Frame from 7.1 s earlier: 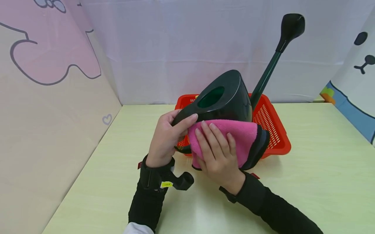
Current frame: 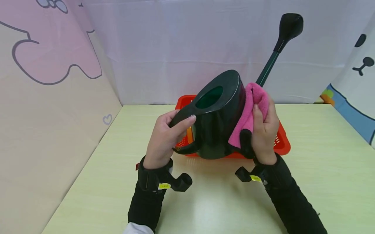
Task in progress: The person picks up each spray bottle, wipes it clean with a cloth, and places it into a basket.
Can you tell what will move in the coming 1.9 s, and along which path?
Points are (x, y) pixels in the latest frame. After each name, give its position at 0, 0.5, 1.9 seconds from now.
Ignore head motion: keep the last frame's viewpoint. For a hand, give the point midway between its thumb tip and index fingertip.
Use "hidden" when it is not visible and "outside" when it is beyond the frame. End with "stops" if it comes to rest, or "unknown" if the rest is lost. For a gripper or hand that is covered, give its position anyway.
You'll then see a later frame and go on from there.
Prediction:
dark green watering can: (223, 112) (219, 105) (222, 111)
pink cloth with black edge: (250, 117) (236, 127) (248, 118)
right hand: (256, 100) (230, 119) (255, 102)

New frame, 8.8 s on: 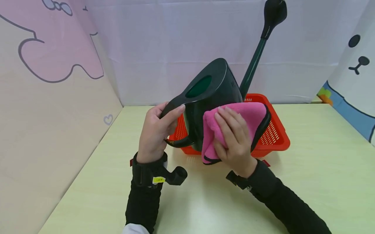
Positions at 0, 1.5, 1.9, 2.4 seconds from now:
pink cloth with black edge: (233, 130) (239, 122) (231, 134) (225, 138)
right hand: (213, 125) (246, 101) (197, 140) (188, 149)

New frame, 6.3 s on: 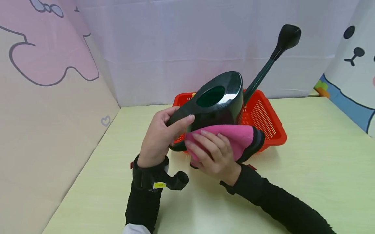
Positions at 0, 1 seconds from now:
dark green watering can: (220, 112) (213, 104)
pink cloth with black edge: (226, 143) (242, 120)
left hand: (190, 118) (176, 117)
right hand: (188, 147) (246, 96)

